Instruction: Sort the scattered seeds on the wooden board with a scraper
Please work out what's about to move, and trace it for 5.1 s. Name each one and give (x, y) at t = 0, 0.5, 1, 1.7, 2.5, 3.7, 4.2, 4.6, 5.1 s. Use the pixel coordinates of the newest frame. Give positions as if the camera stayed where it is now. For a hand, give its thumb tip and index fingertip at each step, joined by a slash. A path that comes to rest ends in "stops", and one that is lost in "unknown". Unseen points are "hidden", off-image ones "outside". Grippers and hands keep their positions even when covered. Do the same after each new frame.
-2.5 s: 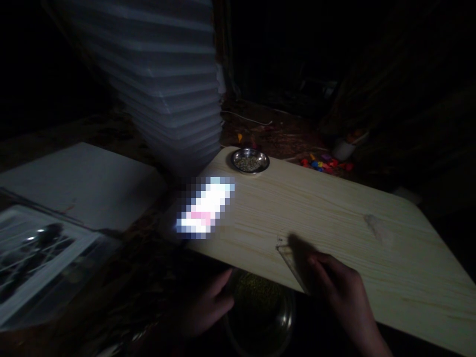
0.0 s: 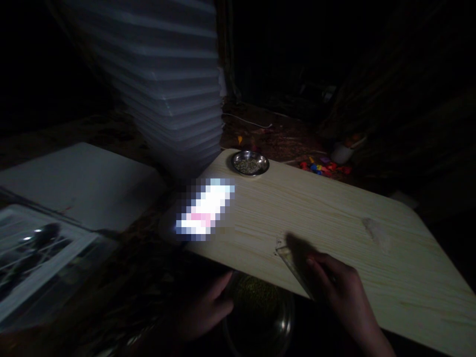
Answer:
clear plastic scraper: (294, 264) (293, 264) (293, 263) (291, 263) (275, 277) (311, 261) (308, 280) (298, 258) (291, 257)
large steel bowl of green seeds: (259, 316) (259, 316) (259, 316) (258, 315) (251, 313) (263, 319) (274, 325) (261, 318) (260, 318)
left hand: (227, 301)/(235, 271) (228, 299)/(236, 269) (228, 301)/(237, 271) (227, 301)/(235, 272) (220, 297)/(229, 268) (228, 306)/(235, 275) (236, 307)/(246, 277) (229, 302)/(229, 274) (228, 301)/(233, 272)
right hand: (310, 263)/(302, 260) (310, 266)/(302, 263) (310, 264)/(302, 260) (308, 262)/(300, 260) (291, 277)/(283, 275) (330, 261)/(321, 257) (323, 283)/(315, 283) (320, 257)/(312, 256) (309, 251)/(301, 252)

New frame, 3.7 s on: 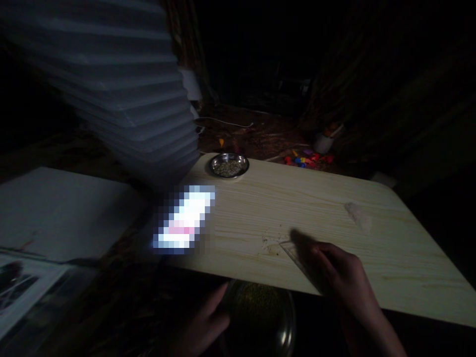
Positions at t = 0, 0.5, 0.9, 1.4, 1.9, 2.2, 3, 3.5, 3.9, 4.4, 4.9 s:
clear plastic scraper: (297, 255) (295, 274) (284, 254) (277, 255) (281, 250) (275, 253) (267, 251) (276, 254) (270, 257) (268, 262) (264, 265)
large steel bowl of green seeds: (259, 321) (269, 325) (256, 321) (255, 320) (250, 319) stops
left hand: (221, 315)/(228, 282) (229, 315)/(238, 282) (221, 311)/(221, 282) (220, 311)/(224, 279) (216, 307)/(221, 277) (216, 308)/(221, 276) (214, 310)/(217, 280) (214, 309)/(219, 279) (214, 310)/(220, 278) (213, 309)/(224, 277) (215, 309)/(224, 276)
right hand: (314, 252)/(307, 249) (309, 275)/(302, 276) (304, 250)/(297, 250) (293, 246)/(287, 247) (295, 244)/(289, 244) (290, 245)/(286, 245) (283, 246)/(278, 246) (289, 250)/(283, 249) (283, 252)/(279, 253) (281, 255)/(276, 257) (278, 258)/(274, 261)

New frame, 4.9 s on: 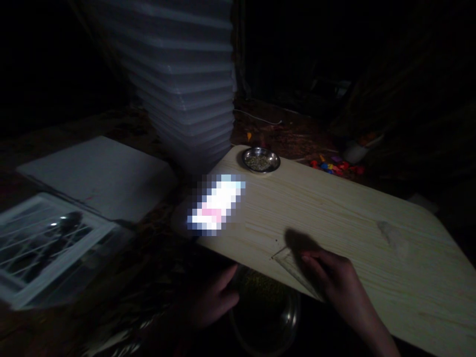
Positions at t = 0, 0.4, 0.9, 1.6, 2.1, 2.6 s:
clear plastic scraper: (289, 264) (289, 267) (294, 250) (288, 253) (289, 253) (284, 256)
right hand: (306, 261)/(299, 263) (306, 265)/(299, 266) (314, 247)/(307, 247) (304, 247)/(295, 247) (307, 249)/(298, 249) (299, 254)/(291, 254)

